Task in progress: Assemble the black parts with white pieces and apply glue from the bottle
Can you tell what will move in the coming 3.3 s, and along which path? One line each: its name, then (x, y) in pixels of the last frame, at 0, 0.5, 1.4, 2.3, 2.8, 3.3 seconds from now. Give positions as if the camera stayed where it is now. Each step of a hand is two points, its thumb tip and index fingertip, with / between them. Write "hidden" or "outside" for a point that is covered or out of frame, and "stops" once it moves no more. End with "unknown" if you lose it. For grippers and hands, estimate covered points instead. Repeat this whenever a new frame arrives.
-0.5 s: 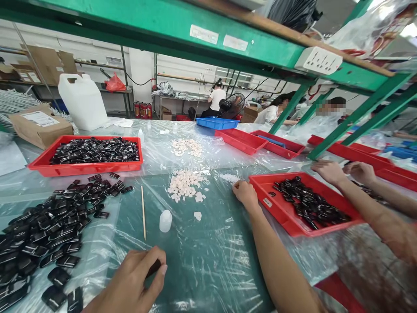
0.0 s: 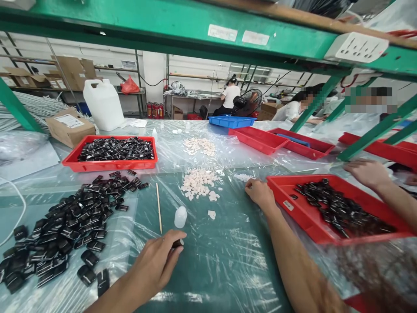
small white piece: hidden hidden (213, 212) (188, 244) (188, 247) (190, 251)
left hand: (180, 251)/(187, 239) (180, 247)/(182, 241) (178, 243)/(184, 237) (181, 245)/(185, 237) (179, 247)/(184, 241) (181, 253)/(185, 246)
right hand: (240, 185)/(245, 183) (237, 181)/(240, 181) (202, 214)/(199, 215) (185, 253)/(189, 249) (188, 256)/(191, 252) (188, 255)/(192, 252)

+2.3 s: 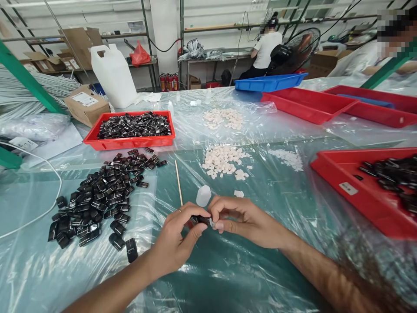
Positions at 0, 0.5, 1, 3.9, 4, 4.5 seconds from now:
small black plastic part: hidden hidden hidden hidden (142, 179) (161, 188)
left hand: (205, 225)/(209, 217) (203, 227)/(208, 221) (205, 232)/(209, 226) unknown
right hand: (210, 235)/(214, 229) (213, 237)/(216, 232) (213, 237)/(217, 232) (216, 183)/(221, 186) (213, 182)/(218, 185) (208, 217)/(206, 193)

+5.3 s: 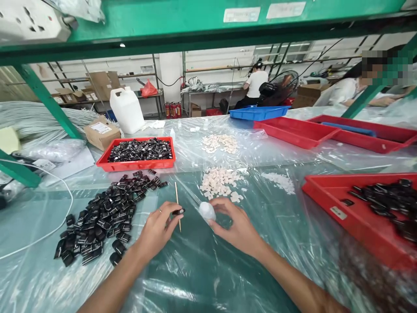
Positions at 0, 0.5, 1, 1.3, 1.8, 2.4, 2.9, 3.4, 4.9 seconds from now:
translucent glue bottle: (207, 212) (207, 224) (211, 227) (213, 226) (216, 232) (220, 233) (221, 233) (225, 239) (237, 257)
small black plastic part: (179, 211) (182, 217) (186, 218) (187, 219) (187, 225) (189, 227) (190, 229) (192, 234) (197, 239)
left hand: (182, 217)/(181, 211) (181, 218)/(184, 214) (183, 219)/(186, 215) (184, 221)/(187, 215) (185, 225)/(189, 222) (187, 228)/(189, 224) (189, 232)/(191, 228) (191, 235)/(192, 231) (191, 238)/(195, 237)
right hand: (208, 219)/(206, 210) (209, 226)/(199, 214) (210, 231)/(199, 215) (210, 231)/(209, 222) (219, 235)/(211, 226) (222, 241)/(215, 218) (221, 240)/(216, 219) (226, 245)/(228, 213) (228, 277)/(239, 241)

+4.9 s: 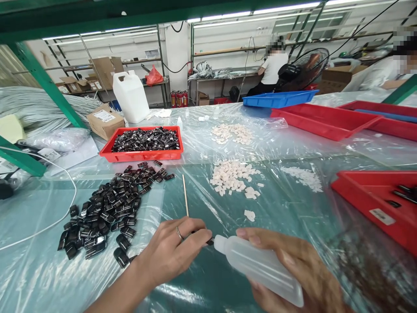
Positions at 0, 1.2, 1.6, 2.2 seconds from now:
translucent glue bottle: (261, 268) (220, 204) (213, 211) (214, 212)
small black plastic part: (210, 242) (186, 213) (198, 224) (184, 217)
left hand: (202, 240)/(207, 239) (183, 221)/(195, 212) (204, 233)/(201, 220) (193, 221)/(188, 218)
right hand: (244, 283)/(270, 253) (227, 207)/(214, 202) (211, 218)/(209, 205) (212, 226)/(207, 206)

